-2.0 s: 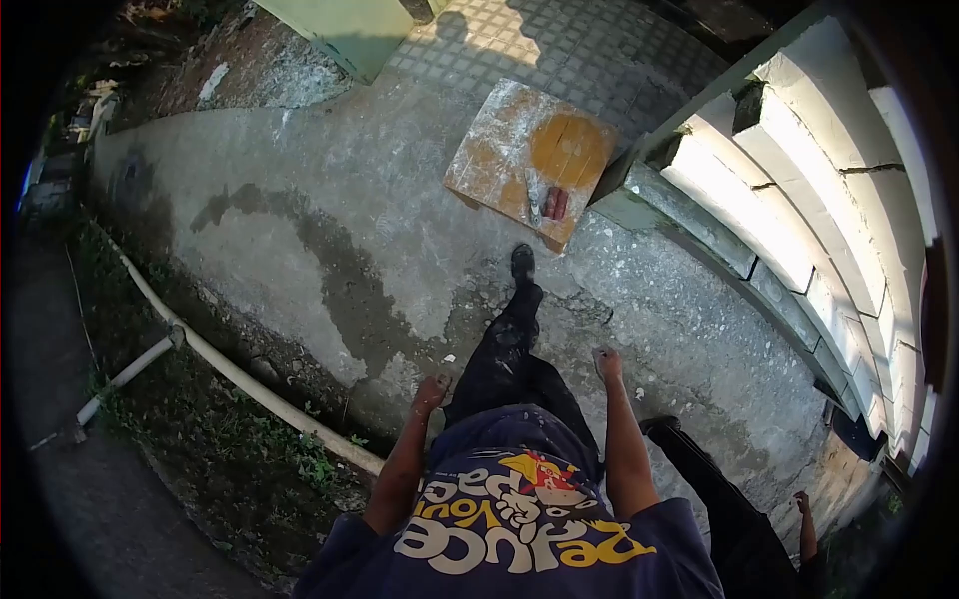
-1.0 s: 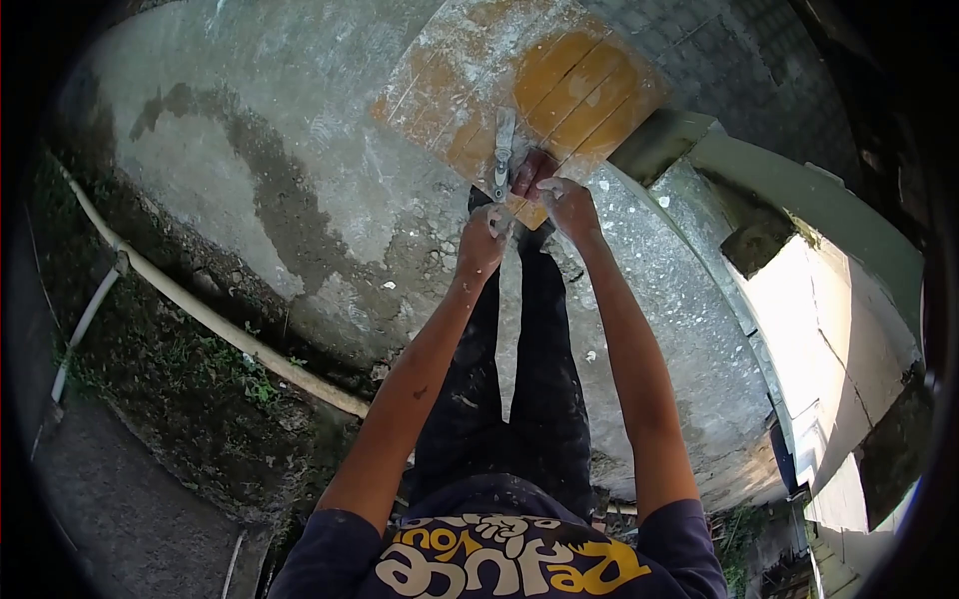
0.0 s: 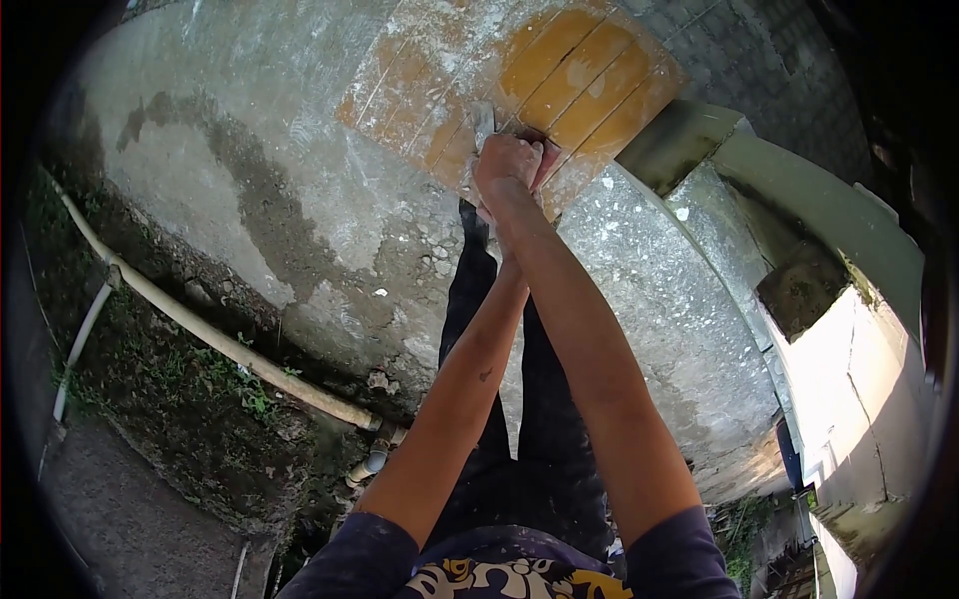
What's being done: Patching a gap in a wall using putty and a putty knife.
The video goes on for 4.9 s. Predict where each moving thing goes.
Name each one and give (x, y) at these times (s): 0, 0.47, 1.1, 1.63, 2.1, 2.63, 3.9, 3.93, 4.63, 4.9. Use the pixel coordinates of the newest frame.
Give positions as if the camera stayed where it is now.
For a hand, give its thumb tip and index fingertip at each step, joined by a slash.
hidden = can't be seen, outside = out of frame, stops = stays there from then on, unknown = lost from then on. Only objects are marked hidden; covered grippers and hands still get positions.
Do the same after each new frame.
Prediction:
putty knife with gray handle: (484, 138) (470, 190) (527, 363) (490, 448) (529, 538) (619, 568) (673, 557) (672, 558) (702, 555) (737, 539)
rolled reddish-brown sandpaper: (544, 154) (499, 252) (491, 404) (465, 486) (493, 552) (576, 562) (651, 567) (650, 566) (690, 550) (732, 539)
left hand: (532, 216)/(517, 199) (510, 258)/(496, 238) (472, 397)/(483, 369) (460, 478)/(470, 451) (491, 552)/(500, 529) (567, 560)/(585, 541) (642, 569)/(659, 549) (641, 568)/(657, 547) (688, 549)/(697, 538) (734, 539)/(742, 532)
right hand: (473, 161)/(494, 156) (469, 185)/(486, 177) (503, 404)/(533, 366) (471, 483)/(488, 438) (507, 563)/(523, 533) (602, 587)/(617, 566) (656, 576)/(678, 548) (653, 577)/(675, 550) (692, 565)/(709, 552) (723, 549)/(743, 538)

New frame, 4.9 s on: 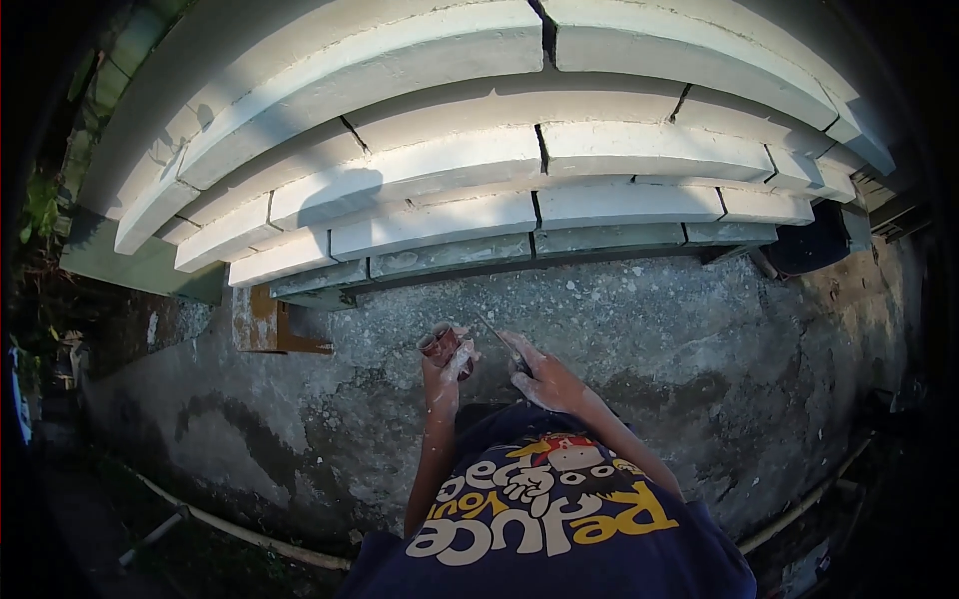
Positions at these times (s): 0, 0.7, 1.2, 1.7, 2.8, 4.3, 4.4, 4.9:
putty knife with gray handle: (506, 346) (697, 293) (740, 221) (772, 209) (832, 211) stops
rolled reddish-brown sandpaper: (445, 347) (651, 262) (715, 215) (759, 211) (829, 221) (834, 208) stops
left hand: (468, 347)/(453, 329) (669, 275)/(668, 258) (727, 224)/(718, 194) (768, 222)/(757, 183) (825, 226)/(828, 202) (831, 218)/(829, 189) stops
right hand: (516, 380)/(504, 332) (691, 319)/(700, 292) (746, 241)/(746, 221) (778, 230)/(777, 207) (839, 222)/(833, 212) (843, 206)/(834, 192) stops

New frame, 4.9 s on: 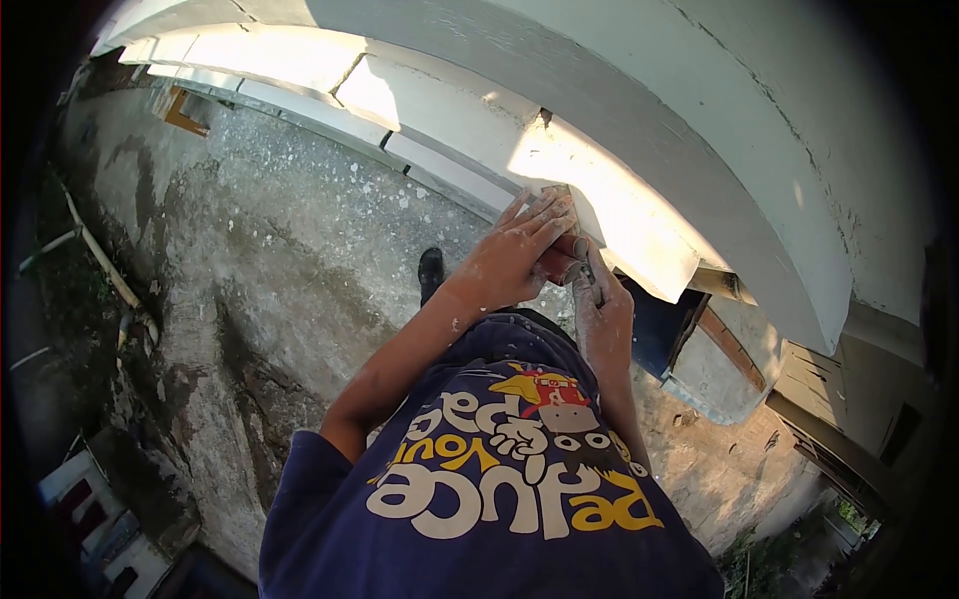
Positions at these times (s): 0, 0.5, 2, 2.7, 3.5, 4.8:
putty knife with gray handle: (581, 258) (565, 252) (598, 242) (602, 264) (610, 265) (621, 283)
rolled reddish-brown sandpaper: (560, 259) (549, 238) (585, 227) (595, 241) (603, 240) (615, 256)
left hand: (538, 267)/(575, 219) (526, 245)/(571, 209) (559, 242)/(592, 191) (572, 240)/(599, 204) (590, 242)/(600, 216) (596, 258)/(613, 234)
right hand: (576, 281)/(588, 247) (557, 264)/(576, 240) (601, 258)/(604, 227) (606, 267)/(604, 232) (619, 275)/(617, 236) (632, 290)/(622, 259)

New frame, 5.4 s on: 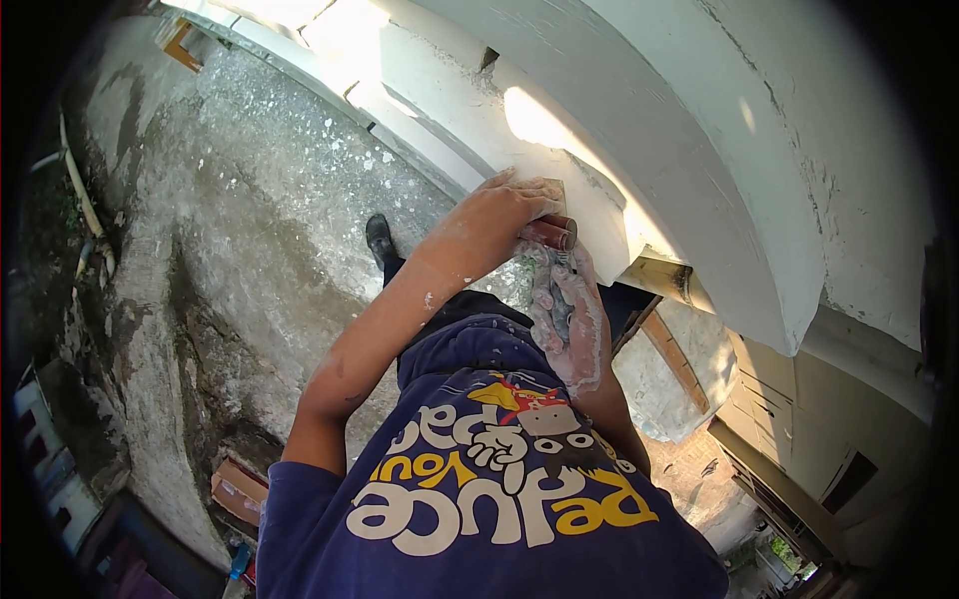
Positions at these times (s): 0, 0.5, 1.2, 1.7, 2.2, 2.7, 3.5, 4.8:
putty knife with gray handle: (553, 259) (552, 235) (556, 264) (562, 268) (566, 278) (572, 279) (584, 281) (581, 285)
rolled reddish-brown sandpaper: (550, 234) (558, 208) (559, 237) (564, 243) (567, 252) (570, 249) (578, 254) (579, 258)
left hand: (532, 228)/(557, 201) (528, 208)/(550, 195) (536, 232)/(563, 211) (547, 241)/(573, 213) (548, 249)/(582, 218) (552, 253)/(591, 225) (561, 257)/(592, 230) (556, 260)/(589, 231)
right hand: (560, 263)/(558, 226) (560, 250)/(561, 217) (561, 270)/(563, 239) (568, 276)/(567, 243) (577, 280)/(578, 242) (586, 285)/(580, 250) (603, 293)/(586, 271) (600, 294)/(580, 274)

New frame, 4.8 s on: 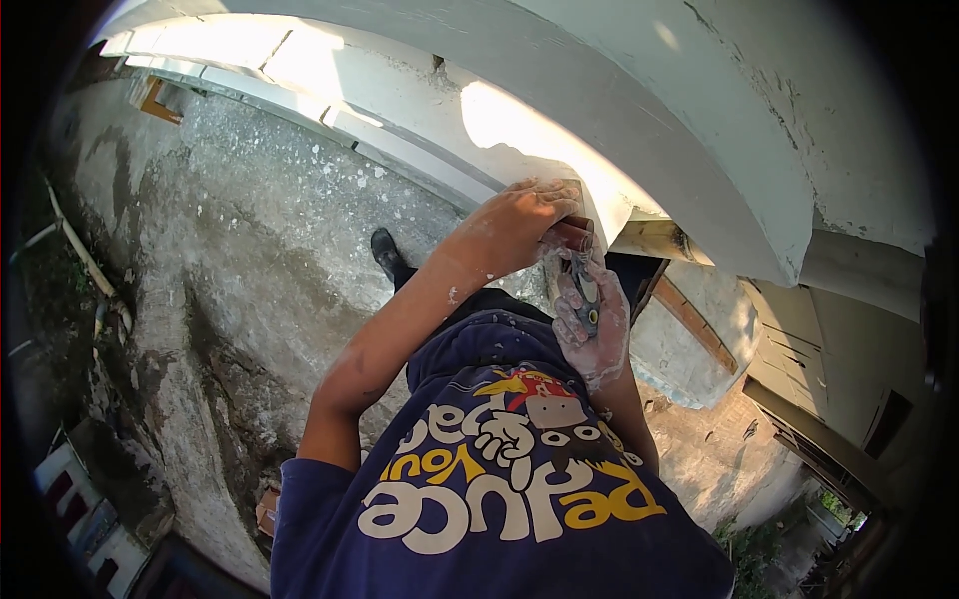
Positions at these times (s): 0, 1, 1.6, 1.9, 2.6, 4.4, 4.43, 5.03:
putty knife with gray handle: (575, 261) (576, 265) (564, 248) (552, 241) (544, 257) (560, 253) (555, 255) (551, 261)
rolled reddish-brown sandpaper: (569, 234) (573, 242) (565, 226) (561, 220) (549, 234) (571, 234) (566, 237) (563, 242)
left hand: (547, 240)/(574, 206) (557, 240)/(581, 218) (546, 233)/(575, 206) (533, 228)/(558, 206) (536, 236)/(571, 223) (543, 243)/(584, 229) (541, 242)/(582, 229) (534, 239)/(568, 232)
right hand: (596, 266)/(573, 250) (596, 268)/(569, 261) (583, 257)/(568, 238) (563, 254)/(559, 228) (556, 263)/(560, 232) (566, 272)/(573, 242) (565, 273)/(573, 243) (559, 277)/(569, 248)

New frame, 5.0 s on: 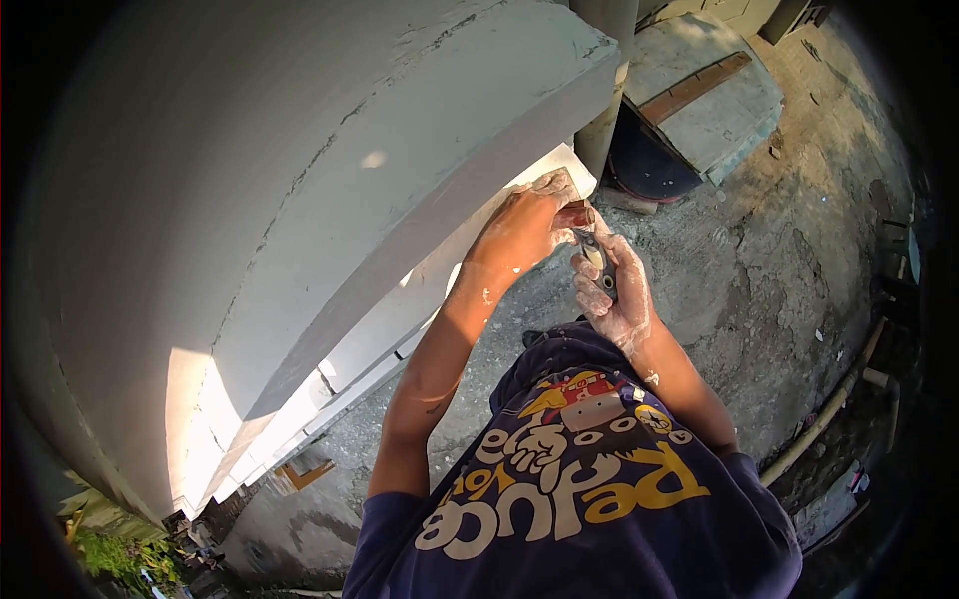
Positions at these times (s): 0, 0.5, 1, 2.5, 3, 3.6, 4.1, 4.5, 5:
rolled reddish-brown sandpaper: (574, 216) (566, 214) (563, 214) (562, 221) (565, 221) (568, 220) (564, 232) (568, 213) (561, 216)
left hand: (563, 241)/(566, 207) (558, 230)/(566, 195) (552, 223)/(565, 194) (558, 245)/(564, 203) (565, 239)/(576, 206) (565, 236)/(570, 204) (560, 240)/(567, 209) (561, 221)/(570, 191) (553, 219)/(563, 193)
right hand: (600, 236)/(579, 215) (594, 237)/(575, 226) (588, 235)/(575, 204) (593, 249)/(579, 262) (590, 245)/(579, 260) (594, 241)/(582, 253) (596, 245)/(582, 262) (595, 227)/(584, 243) (594, 230)/(578, 236)

